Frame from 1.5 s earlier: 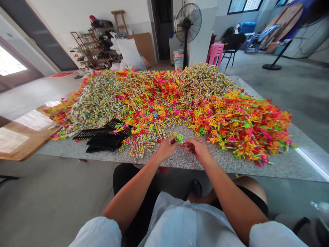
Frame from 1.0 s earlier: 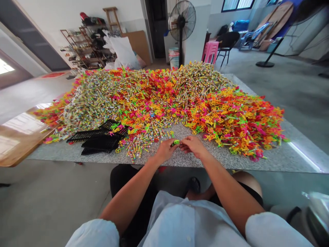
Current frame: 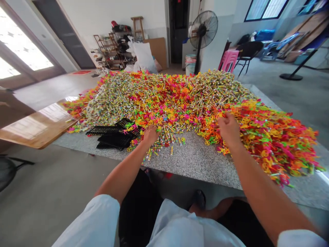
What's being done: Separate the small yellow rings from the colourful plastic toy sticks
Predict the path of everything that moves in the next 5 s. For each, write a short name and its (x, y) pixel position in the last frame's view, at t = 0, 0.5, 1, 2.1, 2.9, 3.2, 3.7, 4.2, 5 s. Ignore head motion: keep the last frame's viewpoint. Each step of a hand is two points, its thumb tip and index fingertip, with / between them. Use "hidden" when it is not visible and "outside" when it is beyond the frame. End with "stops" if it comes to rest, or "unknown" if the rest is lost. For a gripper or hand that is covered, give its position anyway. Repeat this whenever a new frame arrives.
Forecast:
pink and green plastic toy stick: hidden (148, 126) (160, 135) (185, 138) (185, 141) (185, 143) (188, 139) (186, 143) hidden
left hand: (160, 132)/(159, 131) (155, 124)/(152, 128) (163, 130)/(164, 130) (184, 140)/(183, 141) (185, 140)/(184, 141) (185, 140)/(184, 141) (186, 137)/(188, 140) (188, 146)/(187, 151) (160, 124)/(159, 120)
right hand: (218, 118)/(222, 114) (169, 135)/(172, 136) (180, 136)/(181, 136) (193, 141)/(193, 140) (190, 146)/(190, 143) (189, 147)/(189, 144) (190, 145)/(189, 139) (189, 151)/(187, 146) (181, 141)/(183, 139)

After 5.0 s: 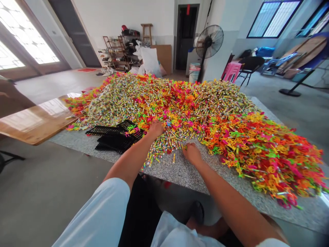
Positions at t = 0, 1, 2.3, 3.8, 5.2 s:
red and yellow plastic toy stick: hidden (153, 145) (175, 148) (187, 158) (188, 162)
left hand: (164, 128)/(163, 125) (158, 144)/(155, 139) (175, 155)/(176, 139) (188, 158)/(188, 156) (190, 157)/(191, 161)
right hand: (185, 149)/(186, 146) (168, 128)/(171, 127) (179, 149)/(178, 147) (192, 160)/(192, 159) (193, 164)/(191, 161)

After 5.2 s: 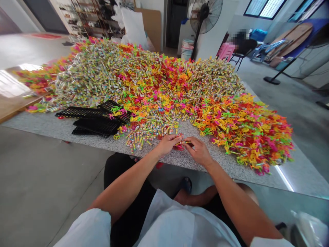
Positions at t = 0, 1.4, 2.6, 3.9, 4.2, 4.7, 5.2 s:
red and yellow plastic toy stick: (180, 143) (206, 113) hidden hidden hidden hidden hidden
blue toy stick with yellow ring: (160, 110) (160, 110) (157, 110) (184, 126) (185, 129) (187, 131) (188, 133)
left hand: (182, 138)/(183, 142) (165, 126)/(165, 127) (155, 110)/(153, 110) (183, 129)/(180, 129) (186, 131)/(184, 131) (188, 131)/(185, 132) (189, 137)/(188, 143)
right hand: (185, 144)/(183, 141) (208, 114)/(208, 117) (176, 133)/(177, 135) (189, 137)/(185, 130) (191, 135)/(186, 131) (192, 137)/(189, 136) (193, 137)/(189, 136)

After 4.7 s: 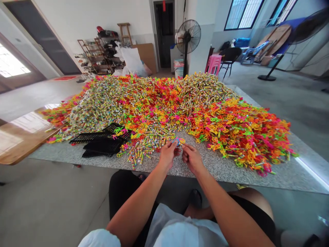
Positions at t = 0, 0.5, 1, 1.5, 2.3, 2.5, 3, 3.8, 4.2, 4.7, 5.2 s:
blue toy stick with yellow ring: (179, 141) (180, 143) (199, 125) hidden hidden hidden hidden hidden hidden hidden hidden
orange toy stick with yellow ring: hidden hidden hidden hidden (158, 128) (168, 132) (173, 139) (173, 147) (170, 141) (174, 141) (175, 142)
left hand: (178, 141)/(178, 142) (180, 147)/(182, 152) (172, 137)/(172, 141) (163, 124)/(163, 118) (158, 130)/(157, 123) (169, 136)/(167, 130) (173, 143)/(173, 137) (171, 144)/(173, 145) (170, 142)/(169, 142) (172, 142)/(174, 143) (173, 142)/(174, 145)
right hand: (183, 146)/(182, 145) (184, 146)/(183, 146) (203, 127)/(202, 127) (176, 136)/(175, 134) unknown

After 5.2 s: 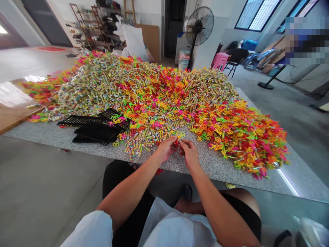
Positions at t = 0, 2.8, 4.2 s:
orange toy stick with yellow ring: (179, 137) (191, 140) hidden
left hand: (176, 137)/(177, 140) (182, 135)/(179, 136) (160, 118)/(159, 120)
right hand: (182, 142)/(181, 141) (194, 142)/(195, 141) (183, 137)/(184, 140)

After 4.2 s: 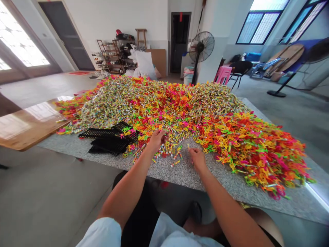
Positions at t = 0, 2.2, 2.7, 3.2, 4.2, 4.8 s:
green and pink toy stick with yellow ring: (161, 130) (184, 141) (184, 144) (227, 127) hidden hidden
right hand: (189, 148)/(190, 151) (188, 145)/(188, 147) (185, 146)/(187, 151) (221, 130)/(218, 130) (180, 140)/(180, 138) (191, 149)/(191, 148)

